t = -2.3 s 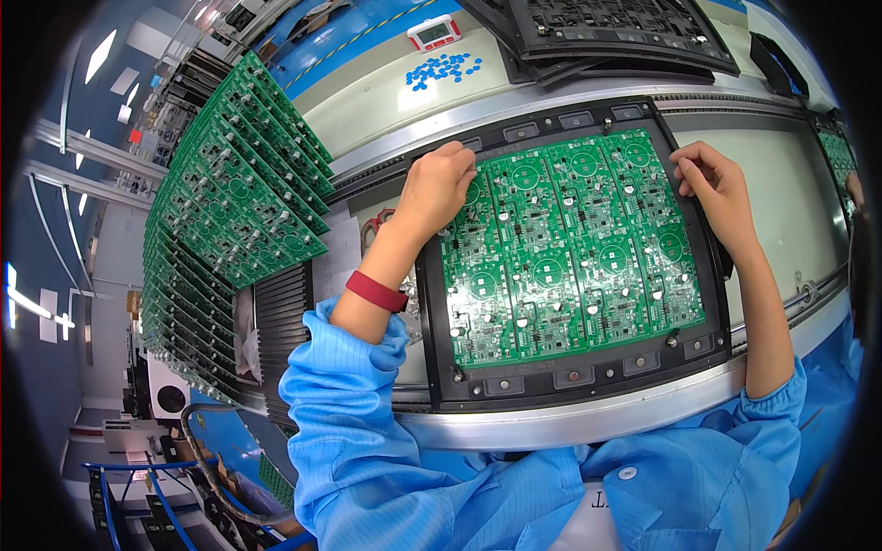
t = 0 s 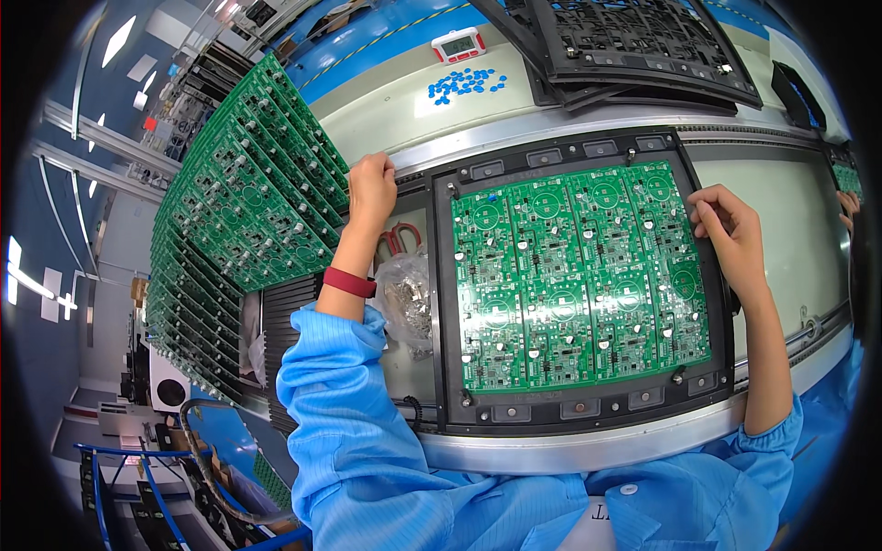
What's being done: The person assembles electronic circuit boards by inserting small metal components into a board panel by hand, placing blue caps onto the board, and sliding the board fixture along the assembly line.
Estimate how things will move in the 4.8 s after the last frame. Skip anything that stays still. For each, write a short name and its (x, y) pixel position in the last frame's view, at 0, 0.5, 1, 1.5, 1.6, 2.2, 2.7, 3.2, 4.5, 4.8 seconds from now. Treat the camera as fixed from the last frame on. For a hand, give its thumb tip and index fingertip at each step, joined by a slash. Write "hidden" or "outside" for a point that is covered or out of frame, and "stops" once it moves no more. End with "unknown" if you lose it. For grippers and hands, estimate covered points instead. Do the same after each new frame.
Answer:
left hand: (385, 173)/(387, 172) (382, 169)/(385, 166) (527, 173)/(528, 176) (542, 182)/(542, 183) (540, 186)/(540, 187) (536, 184)/(538, 182) (534, 187)/(537, 185) (538, 184)/(541, 181) stops

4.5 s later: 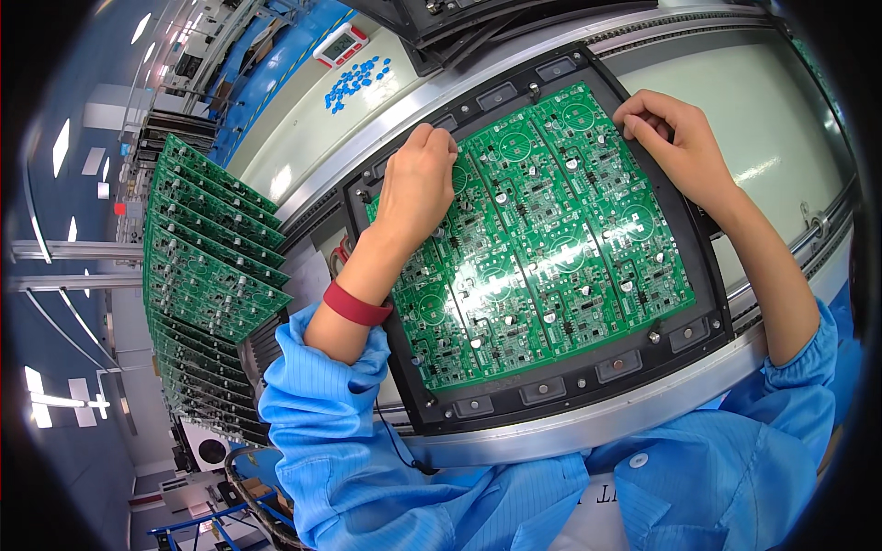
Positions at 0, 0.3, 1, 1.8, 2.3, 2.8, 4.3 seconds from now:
left hand: (450, 159)/(450, 155) (449, 157)/(450, 154) (448, 160)/(446, 157) (355, 127)/(363, 127) (343, 105)/(348, 105) (347, 98)/(351, 95) (316, 205)/(318, 202)

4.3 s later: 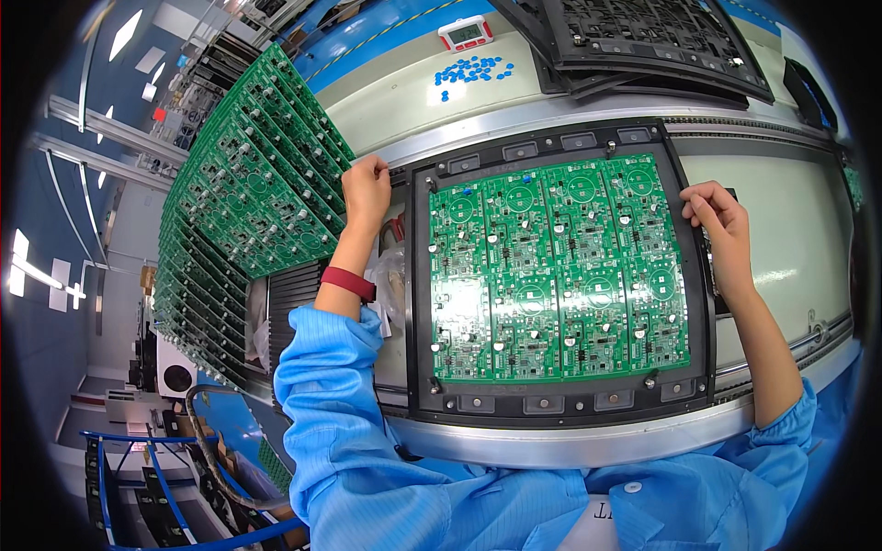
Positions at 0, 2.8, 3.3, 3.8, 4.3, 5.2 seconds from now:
left hand: (381, 174)/(384, 172) (564, 171)/(569, 171) (566, 172)/(571, 171) (568, 168)/(574, 168) (569, 174)/(573, 169) (577, 164)/(577, 163)

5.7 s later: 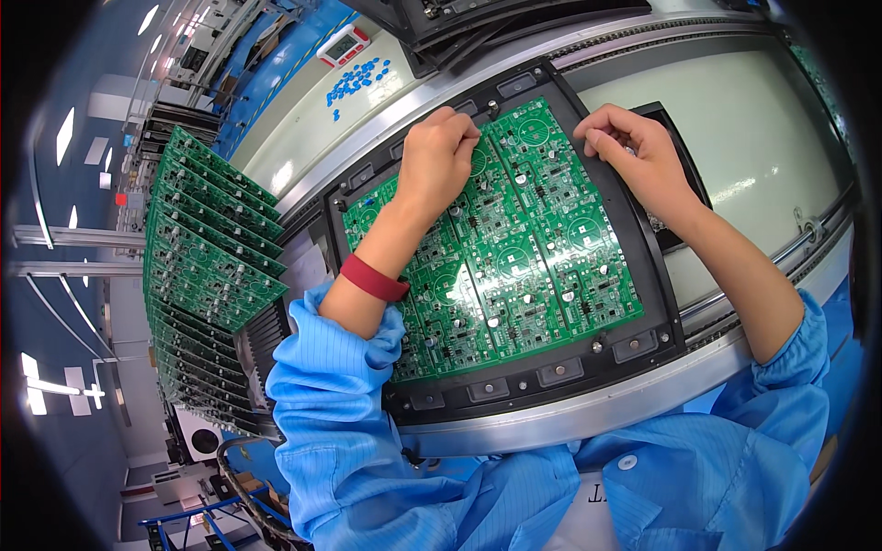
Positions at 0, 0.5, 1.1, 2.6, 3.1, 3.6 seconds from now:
left hand: (469, 142)/(474, 141) (308, 119)/(316, 122) (337, 117)/(333, 117) (308, 198)/(309, 195) stops

